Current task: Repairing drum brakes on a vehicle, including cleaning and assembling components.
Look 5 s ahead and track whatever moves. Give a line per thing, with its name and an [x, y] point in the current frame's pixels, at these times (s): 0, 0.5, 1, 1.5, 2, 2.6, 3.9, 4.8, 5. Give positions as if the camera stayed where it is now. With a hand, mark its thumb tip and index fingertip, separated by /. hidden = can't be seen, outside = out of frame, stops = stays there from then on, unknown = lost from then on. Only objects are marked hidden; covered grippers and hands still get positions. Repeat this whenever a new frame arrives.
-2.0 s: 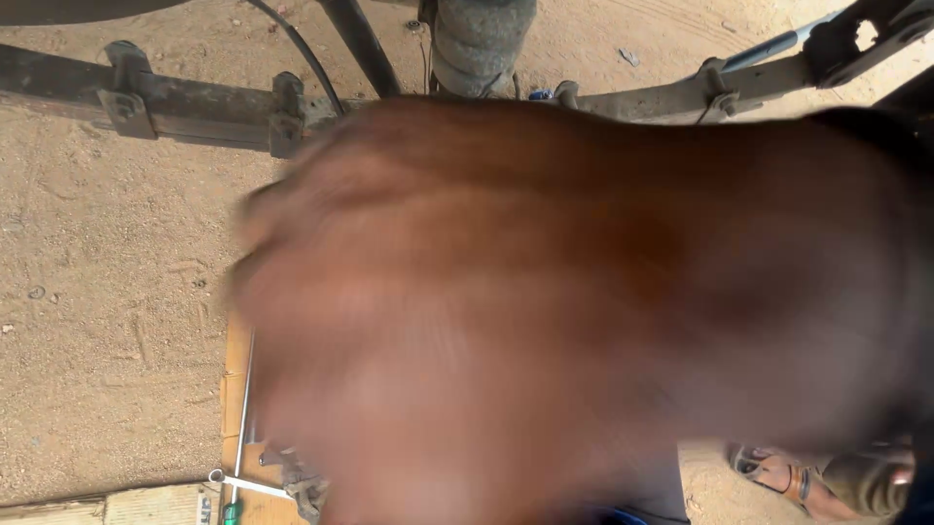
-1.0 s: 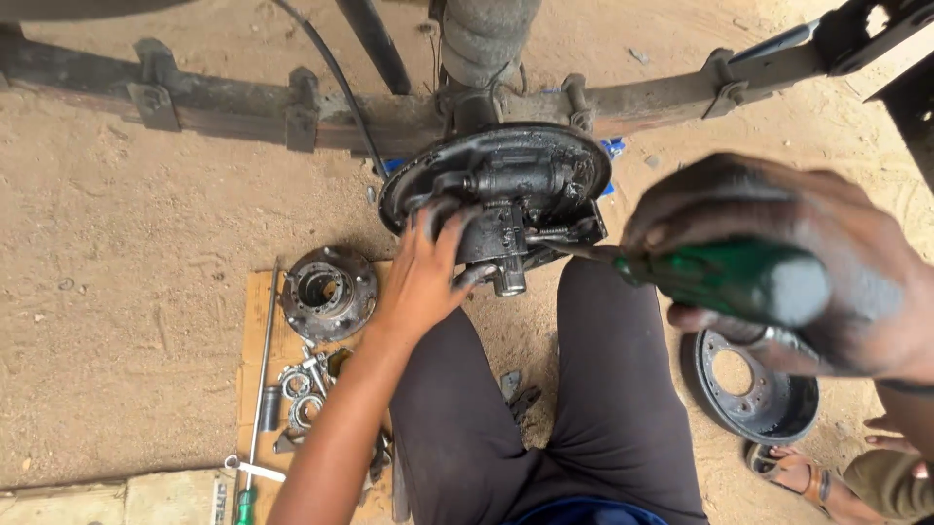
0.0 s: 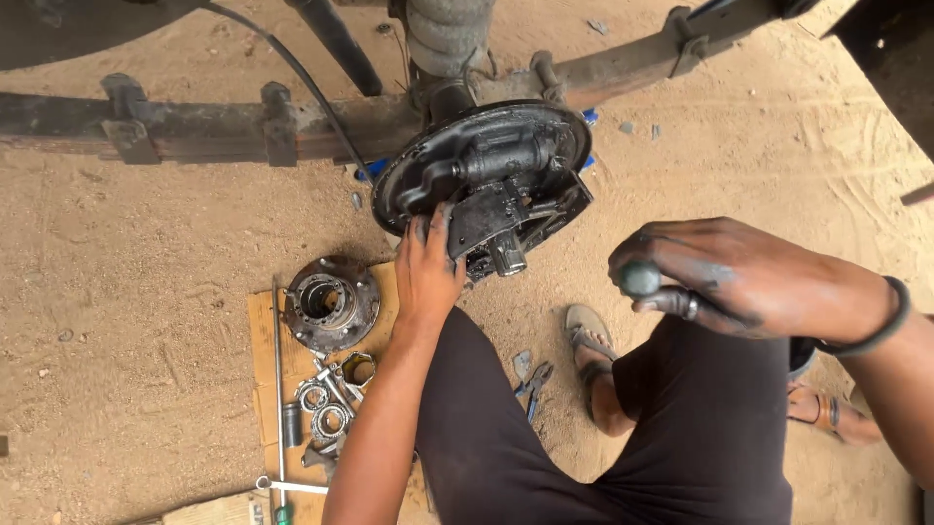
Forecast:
green-handled screwdriver: [638, 279] [594, 266] [564, 328] [492, 374] [439, 349] [445, 386] stops
spring-linked brake shoe assembly: [511, 226] [501, 228] [513, 228] [538, 211] [534, 205] [548, 205] [516, 227] [505, 216] [516, 210]
left hand: [460, 258]/[442, 201] [450, 257]/[429, 204] [448, 249]/[443, 192] [484, 241]/[470, 186] [486, 229]/[476, 170] [498, 232]/[494, 165] [497, 259]/[473, 222] [485, 217]/[463, 182] [500, 208]/[472, 170]
right hand: [664, 314]/[641, 287] [611, 274]/[587, 258] [549, 303]/[550, 301] [468, 368]/[445, 346] [426, 346]/[434, 335] [431, 330]/[427, 331] [542, 229]/[526, 234] [533, 243]/[509, 247] [532, 254]/[505, 252]

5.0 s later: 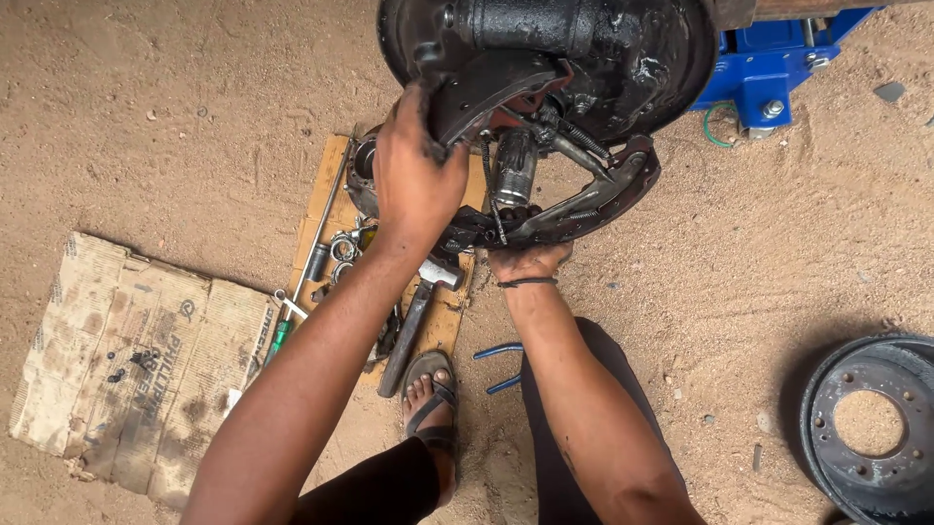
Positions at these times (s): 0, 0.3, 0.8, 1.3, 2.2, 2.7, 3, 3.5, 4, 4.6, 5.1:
spring-linked brake shoe assembly: [533, 157] [534, 152] [534, 152] [526, 154] [483, 155] [495, 159] [510, 150] [531, 144] [553, 149] [544, 158] [546, 156]
left hand: [458, 141]/[421, 79] [460, 133]/[432, 77] [464, 140]/[439, 82] [465, 127]/[448, 89] [455, 131]/[432, 106] [457, 134]/[440, 104] [461, 125]/[440, 83] [479, 153]/[466, 97] [497, 169]/[455, 113] [498, 164]/[473, 114] [496, 169]/[465, 116]
right hand: [571, 225]/[533, 207] [578, 219]/[544, 206] [569, 213]/[537, 207] [577, 228]/[528, 201] [569, 209]/[537, 194] [565, 208]/[544, 203] [564, 210]/[534, 199] [596, 183]/[549, 164] [526, 256]/[516, 253] [483, 230]/[487, 237] [489, 238]/[487, 236]

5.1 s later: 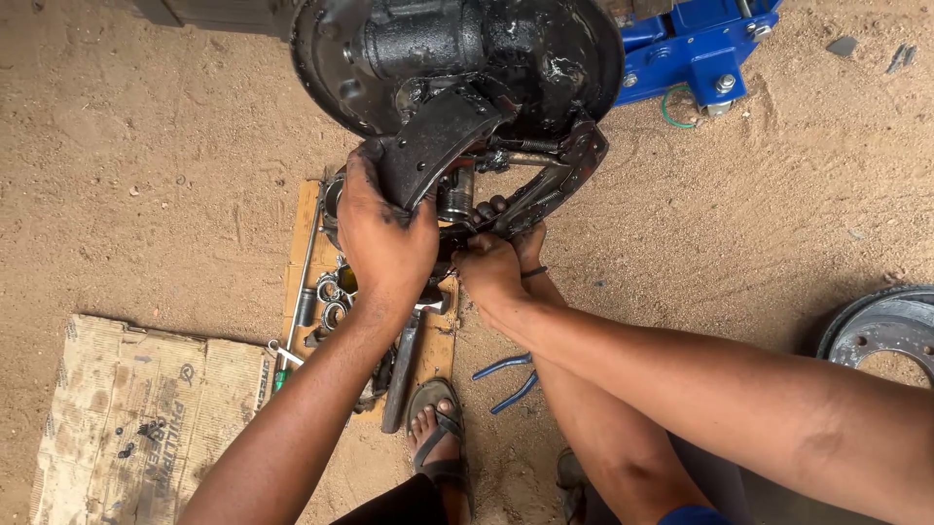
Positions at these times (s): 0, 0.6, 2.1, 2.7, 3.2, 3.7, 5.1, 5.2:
spring-linked brake shoe assembly: [485, 168] [492, 165] [485, 182] [484, 190] [468, 185] [465, 176] [459, 163] [461, 163]
left hand: [421, 193]/[378, 148] [427, 196]/[376, 152] [425, 213]/[357, 173] [409, 236]/[348, 195] [393, 221]/[325, 195] [387, 185]/[346, 159] [385, 140]/[354, 98] [386, 145]/[356, 100]
right hand: [455, 254]/[453, 253] [462, 253]/[458, 249] [475, 242]/[464, 256] [481, 233]/[463, 249] [480, 230]/[465, 250] [472, 244]/[467, 253] [462, 260]/[454, 247] [466, 279]/[457, 274]

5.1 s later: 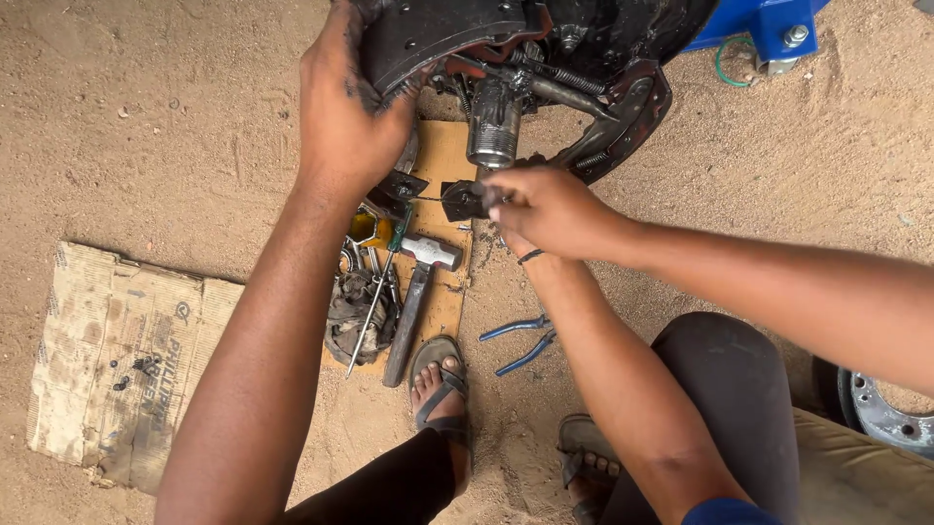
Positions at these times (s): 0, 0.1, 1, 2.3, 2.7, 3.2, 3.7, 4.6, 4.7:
spring-linked brake shoe assembly: [504, 102] [506, 101] [519, 102] [521, 105] [518, 110] [509, 100] [499, 92] [565, 147] [578, 189]
left hand: [424, 65]/[392, 6] [425, 72]/[393, 10] [435, 83]/[390, 10] [445, 113]/[401, 28] [419, 144]/[389, 110] [418, 137]/[358, 109] [428, 124]/[387, 113] [540, 231]/[458, 185] [548, 283]/[481, 223]
right hand: [493, 215]/[484, 200] [497, 237]/[485, 231] [480, 221]/[482, 217] [439, 184]/[430, 197] [448, 209]/[445, 216] [474, 225]/[480, 223] [414, 252]/[409, 170] [526, 281]/[514, 272] [521, 316]/[503, 289]

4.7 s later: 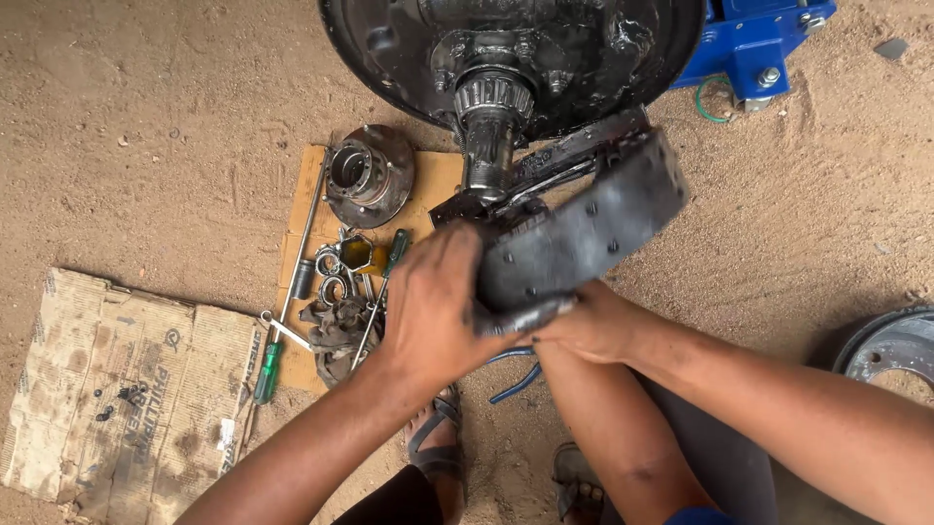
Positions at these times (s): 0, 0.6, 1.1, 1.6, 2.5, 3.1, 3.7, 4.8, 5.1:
spring-linked brake shoe assembly: [569, 211] [521, 271] [477, 240] [485, 219] [423, 198] stops
dirty grey rag: [341, 335] [341, 335] [341, 335] [242, 303] [239, 339] [59, 377] [171, 315] [153, 332] [137, 346]
left hand: [541, 297]/[480, 241] [448, 365]/[459, 333] [422, 319]/[436, 310] [345, 303]/[340, 263] [268, 321]/[274, 314] [84, 376]/[139, 344] [326, 336]/[340, 310] [306, 268]/[333, 268] [270, 317]/[313, 286]
right hand: [514, 331]/[496, 305] [563, 455]/[541, 393] [597, 217]/[602, 202] [541, 164]/[547, 158] [468, 365]/[426, 337] [302, 313]/[257, 274] [385, 286]/[364, 272] [248, 352]/[251, 334] [274, 357]/[275, 322]

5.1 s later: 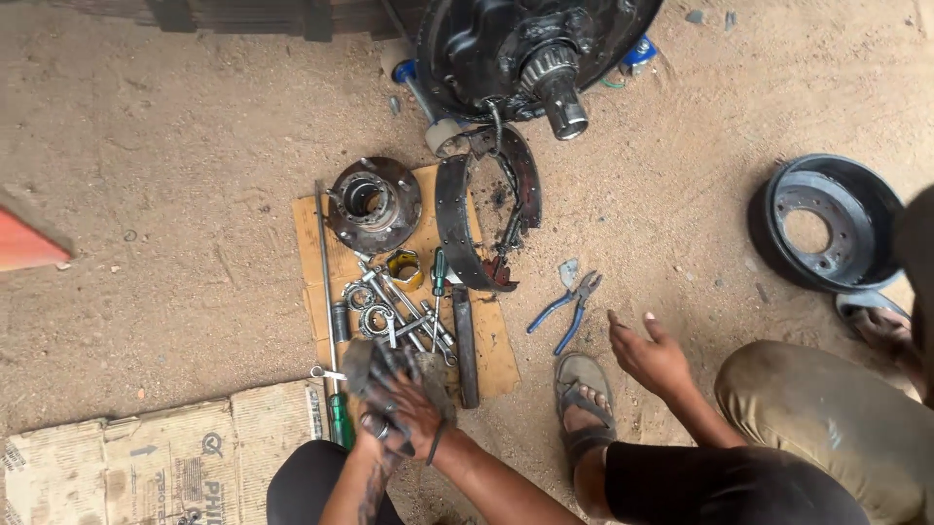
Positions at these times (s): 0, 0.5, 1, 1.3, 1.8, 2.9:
dirty grey rag: [391, 382] [382, 365] [373, 341] [358, 379] outside hidden
left hand: [358, 396]/[371, 355] [386, 356]/[359, 346] [345, 378]/[364, 352] [378, 378]/[356, 380] outside unknown
right hand: [370, 440]/[353, 405] [420, 344]/[381, 371] [412, 257]/[365, 252] [353, 304]/[317, 308] [468, 354]/[399, 390] unknown

